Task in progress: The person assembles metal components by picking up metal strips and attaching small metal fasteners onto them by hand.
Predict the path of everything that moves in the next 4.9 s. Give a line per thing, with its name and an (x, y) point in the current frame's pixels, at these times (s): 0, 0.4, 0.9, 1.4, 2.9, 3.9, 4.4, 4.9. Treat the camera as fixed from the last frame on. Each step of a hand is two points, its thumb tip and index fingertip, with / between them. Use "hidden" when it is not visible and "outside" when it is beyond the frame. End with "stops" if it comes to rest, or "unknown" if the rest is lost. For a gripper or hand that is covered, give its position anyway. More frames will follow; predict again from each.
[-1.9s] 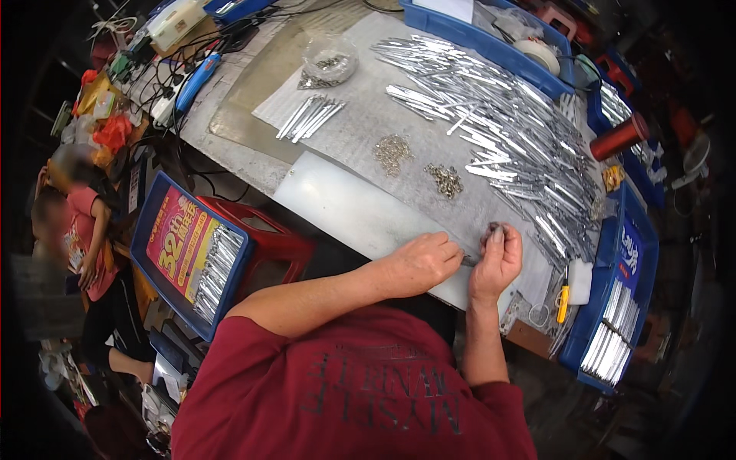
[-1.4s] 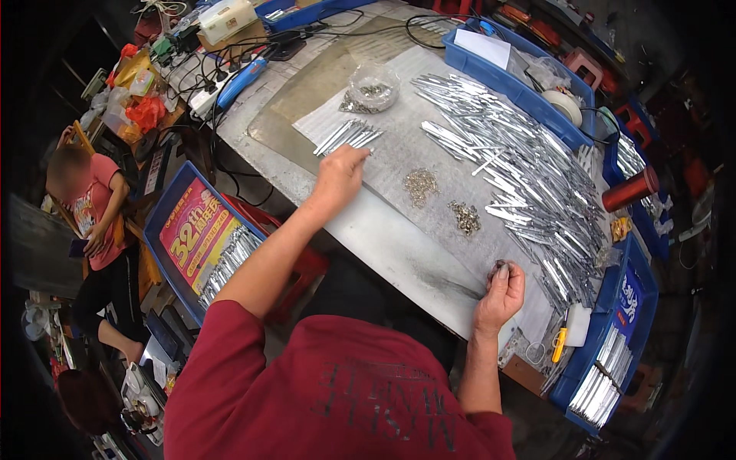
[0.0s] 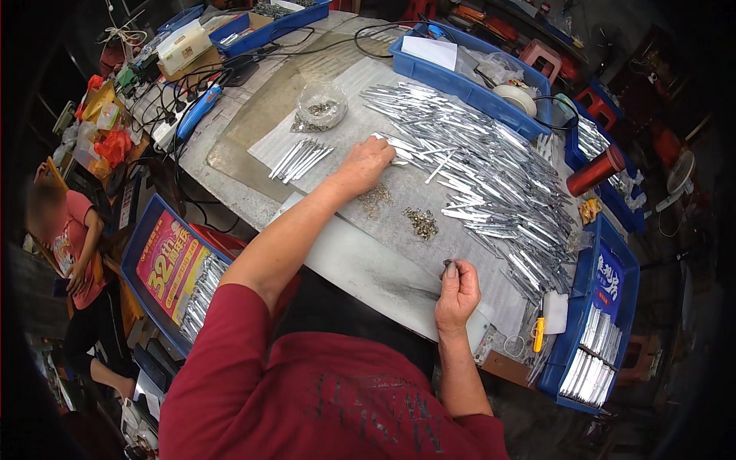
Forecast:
silver metal strip: (383, 140) (372, 192) (365, 206) stops
left hand: (386, 163)/(389, 160) (365, 200)/(365, 190) (359, 214)/(360, 208) stops
right hand: (449, 266)/(448, 262) (451, 264)/(448, 261) (436, 236)/(437, 233) (405, 182)/(406, 178) (382, 208)/(382, 211) (380, 208)/(383, 211) (380, 202)/(382, 204) (423, 194)/(425, 192)

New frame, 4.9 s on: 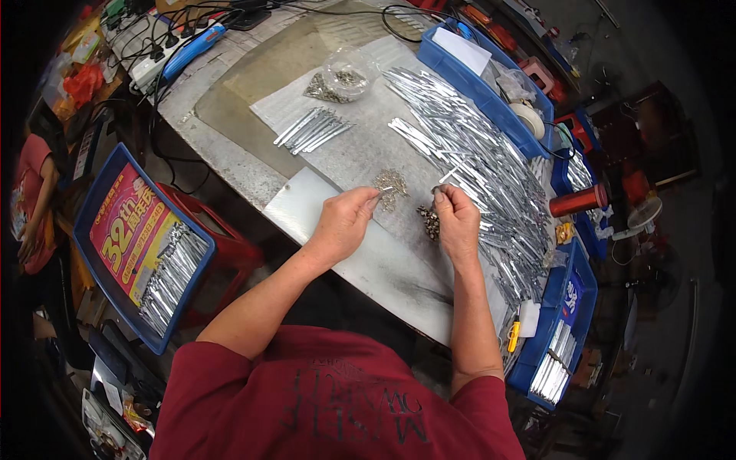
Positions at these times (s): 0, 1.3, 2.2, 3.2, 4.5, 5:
silver metal strip: (382, 193) (377, 189) (378, 191) (389, 210) (418, 240) (422, 237)
small metal fastener: hidden hidden (442, 221) (441, 229) (427, 233) (430, 231)
left hand: (374, 199)/(377, 193) (370, 197)/(372, 193) (369, 200)/(371, 193) (384, 216)/(387, 206) (409, 243)/(419, 231) (413, 242)/(422, 231)
right hand: (437, 192)/(436, 189) (445, 225)/(448, 225) (446, 224)/(446, 220) (444, 233)/(440, 232) (431, 233)/(419, 236) (434, 231)/(420, 238)

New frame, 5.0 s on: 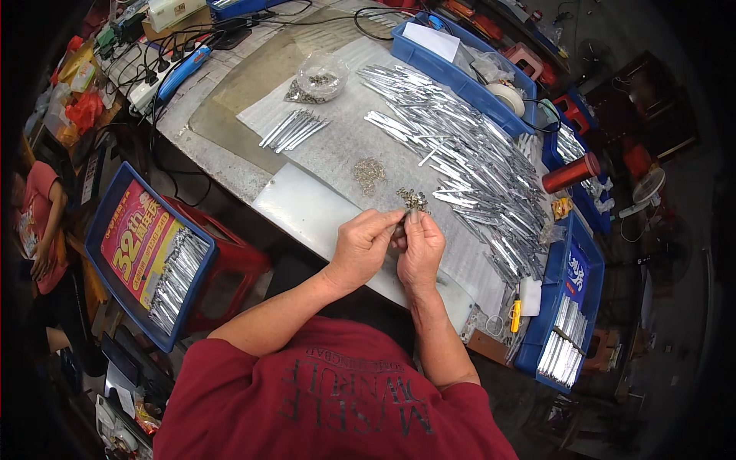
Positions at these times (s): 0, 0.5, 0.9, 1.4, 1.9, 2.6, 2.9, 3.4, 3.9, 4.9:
silver metal strip: (401, 217) (405, 217) (404, 217) (403, 216) (403, 217) (402, 223) (404, 224) (406, 227) (410, 238) (416, 272)
left hand: (392, 223)/(400, 211) (395, 223)/(404, 211) (397, 223)/(406, 211) (397, 225)/(404, 213) (396, 227)/(404, 215) (395, 225)/(404, 214) (396, 226)/(404, 214) (399, 232)/(408, 220) (404, 245)/(413, 233) (394, 284)/(411, 271)
right hand: (413, 210)/(401, 219) (423, 206)/(404, 221) (421, 205)/(404, 221) (420, 208)/(406, 212) (418, 210)/(408, 208) (409, 217)/(408, 219) (411, 218)/(411, 218) (414, 222)/(413, 224) (419, 235)/(419, 237) (472, 252)/(469, 247)

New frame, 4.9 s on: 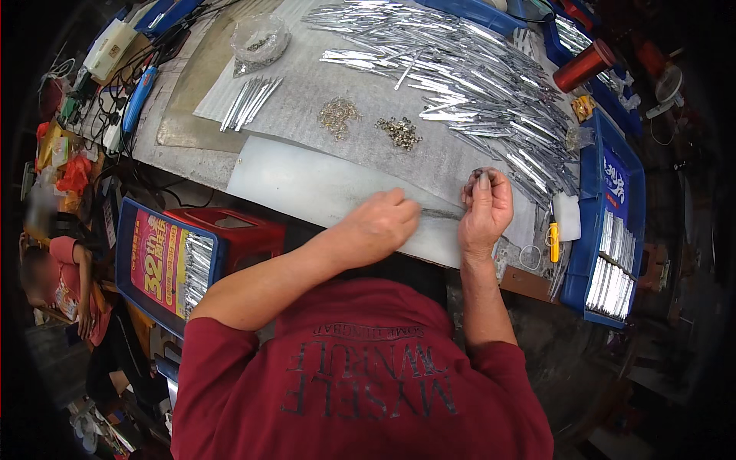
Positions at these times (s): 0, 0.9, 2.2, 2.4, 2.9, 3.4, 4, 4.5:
silver metal strip: (423, 212) (446, 210) (273, 80) hidden hidden hidden hidden hidden
silver metal strip: hidden hidden hidden hidden (370, 72) (363, 126) (386, 190) (351, 161)
left hand: (400, 231)/(417, 212) (423, 229)/(433, 214) (271, 83)/(273, 73) (325, 78)/(330, 66) (356, 78)/(359, 76) (334, 139)/(336, 131) (371, 201)/(372, 190) (343, 174)/(345, 164)
right hand: (482, 176)/(478, 170) (489, 179)/(487, 172) (481, 180)/(477, 174) (471, 180)/(468, 176) (465, 179)/(461, 175) (466, 178)/(463, 173) (413, 176)/(411, 171) (390, 140)/(387, 135)

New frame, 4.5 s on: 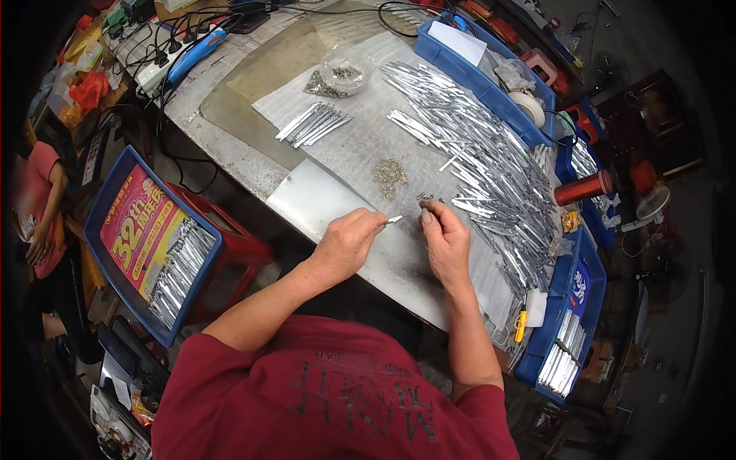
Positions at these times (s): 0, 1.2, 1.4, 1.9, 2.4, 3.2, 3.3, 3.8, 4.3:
right hand: (426, 213)/(423, 206) (414, 198)/(413, 194) (414, 197)/(414, 196) (415, 200)/(419, 197) (404, 226)/(403, 228) (405, 226)/(403, 228) (405, 226)/(404, 229) (406, 223)/(405, 226) (406, 220)/(399, 225)

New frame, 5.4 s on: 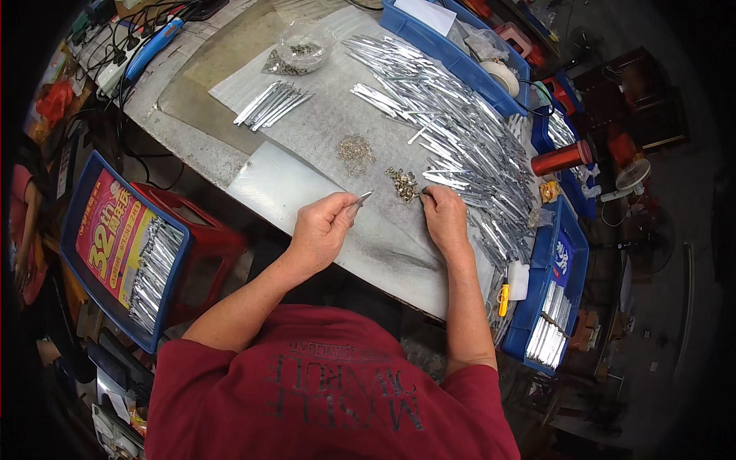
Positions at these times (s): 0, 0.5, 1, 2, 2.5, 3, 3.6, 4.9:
silver metal strip: (360, 200) (361, 199) (362, 200) (359, 197) (362, 196) (375, 200) (397, 213) (393, 215)
small metal fastener: hidden hidden hidden hidden (422, 193) (421, 198) (406, 208) (402, 209)
left hand: (354, 207)/(356, 205) (355, 206)/(357, 204) (354, 207)/(356, 205) (355, 206)/(355, 202) (354, 207)/(359, 198) (364, 212)/(376, 197) (385, 223)/(397, 208) (385, 223)/(397, 207)
right hand: (426, 197)/(427, 192) (423, 194)/(426, 193) (429, 200)/(431, 196) (424, 194)/(426, 193) (426, 194)/(426, 193) (420, 202)/(418, 202) (407, 214)/(403, 211) (415, 202)/(406, 203)

